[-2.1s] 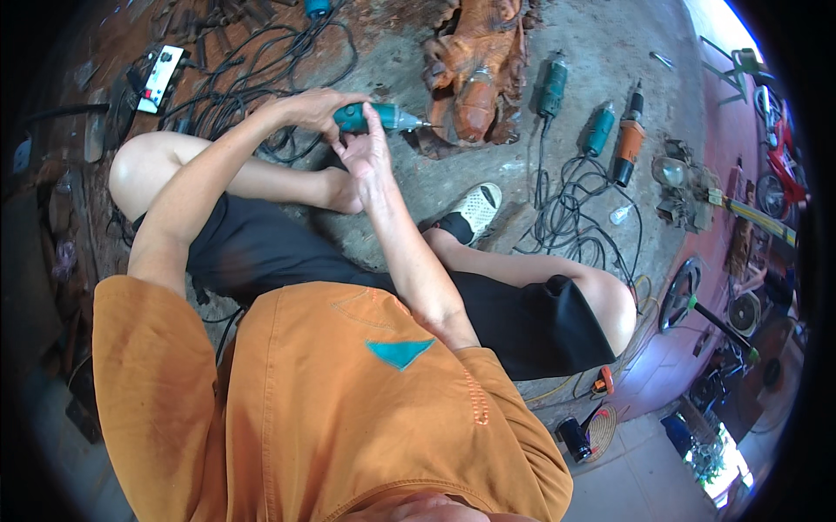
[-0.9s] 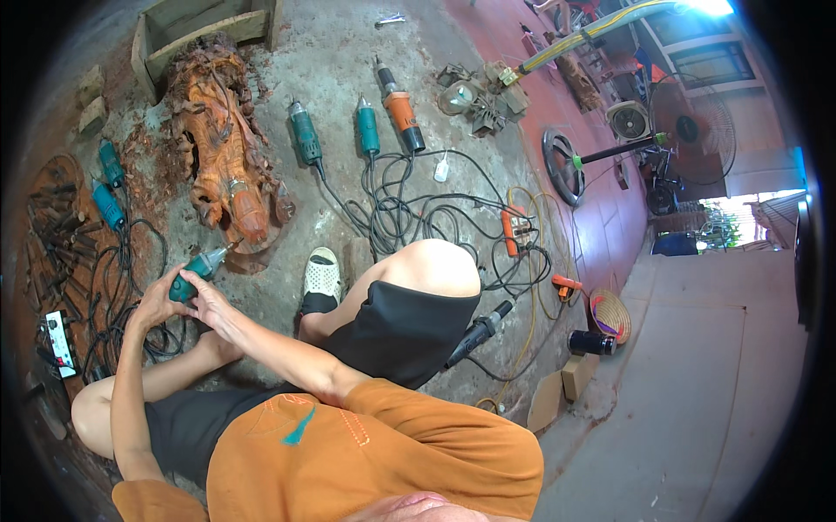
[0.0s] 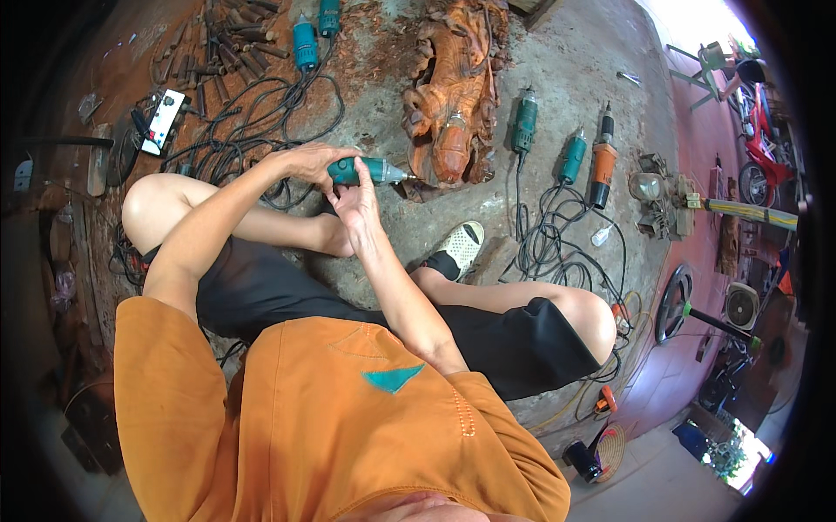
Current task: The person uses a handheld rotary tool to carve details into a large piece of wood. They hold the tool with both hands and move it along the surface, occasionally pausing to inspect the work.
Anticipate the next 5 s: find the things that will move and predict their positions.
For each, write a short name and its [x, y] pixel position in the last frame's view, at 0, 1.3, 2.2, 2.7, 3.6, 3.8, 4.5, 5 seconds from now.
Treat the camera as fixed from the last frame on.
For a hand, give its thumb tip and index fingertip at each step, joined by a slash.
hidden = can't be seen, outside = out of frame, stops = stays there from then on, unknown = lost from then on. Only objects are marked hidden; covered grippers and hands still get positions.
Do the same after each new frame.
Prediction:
teal rotary carving tool: [364, 171] [371, 161] [365, 155] [365, 162] [363, 147] [363, 150] [355, 162] [355, 148]
left hand: [328, 198]/[360, 154] [334, 192]/[363, 144] [333, 188]/[356, 139] [328, 193]/[354, 146] [334, 181]/[354, 132] [333, 184]/[353, 136] [316, 187]/[342, 147] [326, 180]/[342, 138]
right hand: [360, 159]/[349, 159] [364, 150]/[352, 150] [358, 145]/[349, 146] [357, 151]/[345, 151] [356, 135]/[347, 137] [355, 138]/[345, 140] [348, 149]/[338, 149] [348, 137]/[339, 139]

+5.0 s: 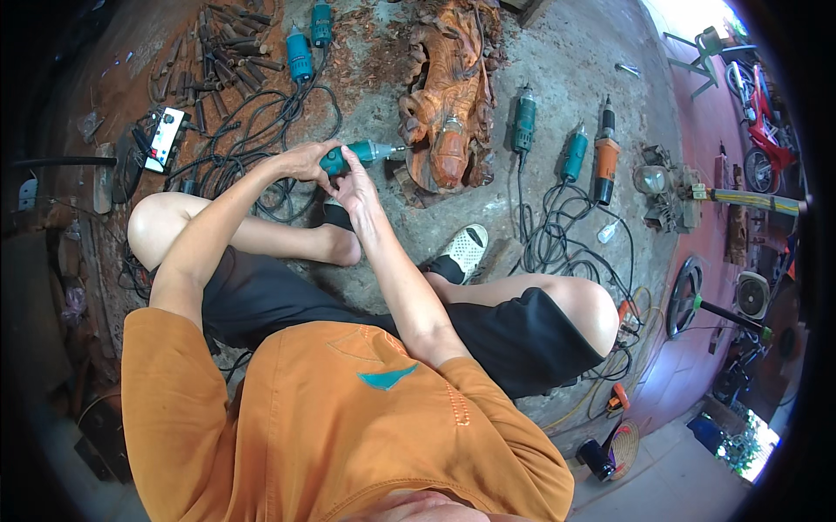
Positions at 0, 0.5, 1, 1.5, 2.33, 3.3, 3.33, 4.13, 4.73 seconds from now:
teal rotary carving tool: [354, 157] [349, 168] [352, 158] [347, 166] [325, 134] [350, 118] [350, 117] [385, 97] [406, 93]
left hand: [326, 190]/[341, 147] [312, 196]/[336, 158] [320, 190]/[341, 146] [310, 196]/[334, 154] [279, 168]/[312, 117] [310, 148]/[356, 92] [312, 145]/[357, 91] [350, 123]/[381, 77] [377, 115]/[404, 73]
right hand: [346, 146]/[338, 148] [339, 157]/[330, 159] [344, 148]/[335, 150] [340, 156]/[330, 158] [331, 122]/[304, 120] [359, 107]/[333, 104] [361, 106]/[334, 102] [389, 89]/[371, 85] [414, 85]/[396, 79]

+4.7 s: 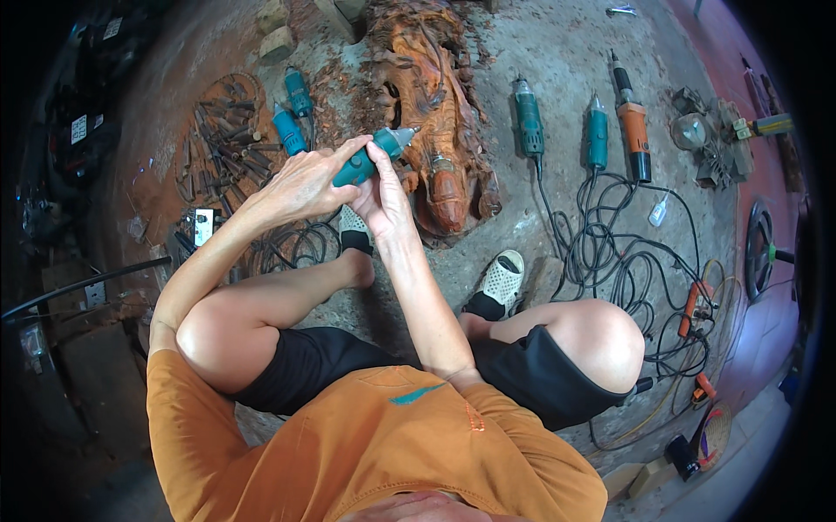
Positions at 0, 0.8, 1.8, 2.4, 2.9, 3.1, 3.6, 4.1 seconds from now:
teal rotary carving tool: [371, 157] [376, 157] [373, 163] [372, 163] [369, 166] [369, 170] [370, 174] [370, 181]
left hand: [346, 194]/[361, 138] [355, 194]/[367, 137] [357, 194]/[361, 141] [351, 197]/[361, 143] [349, 201]/[360, 150] [348, 202]/[359, 151] [345, 209]/[360, 157] [346, 215]/[362, 164]
right hand: [375, 145]/[361, 143] [379, 146]/[365, 146] [377, 150]/[360, 151] [376, 151]/[360, 150] [376, 153]/[357, 155] [377, 155]/[358, 157] [377, 162]/[357, 162] [378, 167]/[360, 167]

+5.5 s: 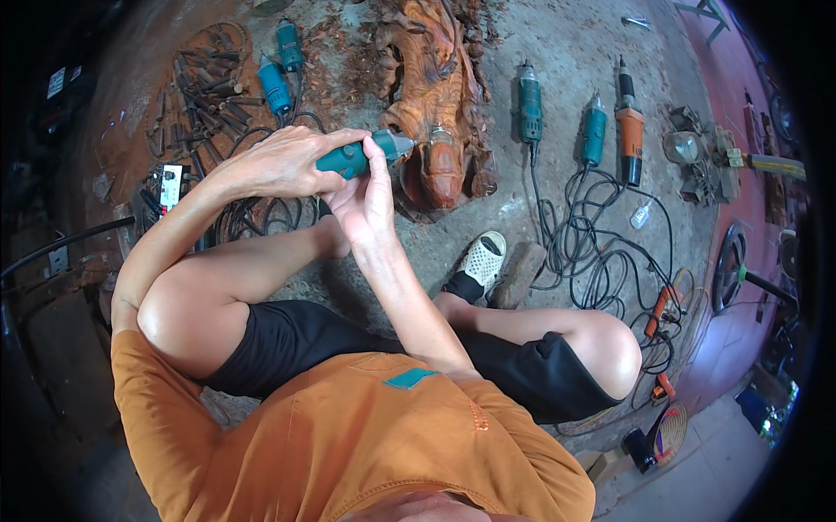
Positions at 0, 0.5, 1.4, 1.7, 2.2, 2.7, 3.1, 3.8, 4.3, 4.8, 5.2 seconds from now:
teal rotary carving tool: [362, 154] [351, 170] [366, 173] [366, 172] [356, 175] [353, 176] [357, 173] [370, 162] [376, 162] [375, 168] [370, 171]
left hand: [329, 185]/[357, 133] [302, 208]/[354, 146] [318, 201]/[378, 147] [316, 203]/[378, 149] [307, 206]/[369, 152] [302, 205]/[362, 152] [308, 198]/[364, 148] [331, 182]/[373, 138] [339, 181]/[379, 138] [333, 187]/[377, 145] [327, 190]/[371, 149]
right hand: [373, 140]/[350, 137] [358, 157]/[344, 152] [373, 159]/[356, 151] [373, 160]/[354, 151] [363, 161]/[346, 153] [357, 163]/[341, 157] [365, 160]/[346, 151] [388, 150]/[358, 136] [393, 150]/[361, 137] [392, 154]/[367, 142] [385, 156]/[358, 146]

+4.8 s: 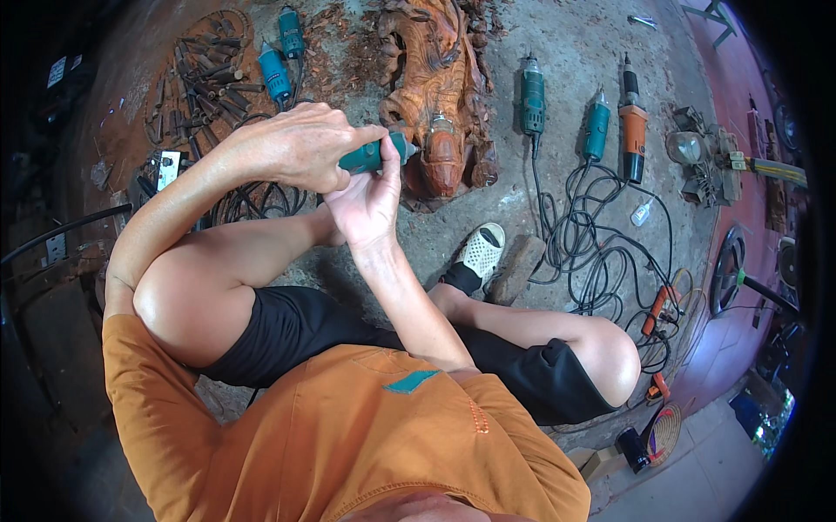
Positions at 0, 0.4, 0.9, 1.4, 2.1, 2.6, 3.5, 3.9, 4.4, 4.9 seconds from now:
teal rotary carving tool: [374, 154] [369, 157] [370, 148] [371, 148] [368, 158] [366, 160] [390, 153] [407, 149] [401, 150] [374, 153]
left hand: [330, 172]/[377, 130] [324, 175]/[369, 134] [324, 170]/[371, 123] [327, 171]/[370, 125] [325, 177]/[368, 136] [320, 184]/[362, 137] [344, 172]/[395, 129] [364, 165]/[412, 126] [356, 164]/[406, 125] [322, 175]/[371, 128]
right hand: [391, 140]/[366, 128] [384, 142]/[357, 131] [387, 132]/[360, 122] [387, 133]/[362, 122] [384, 143]/[356, 131] [383, 145]/[352, 134] [412, 138]/[379, 123] [428, 136]/[394, 118] [422, 134]/[389, 118] [394, 136]/[361, 123]

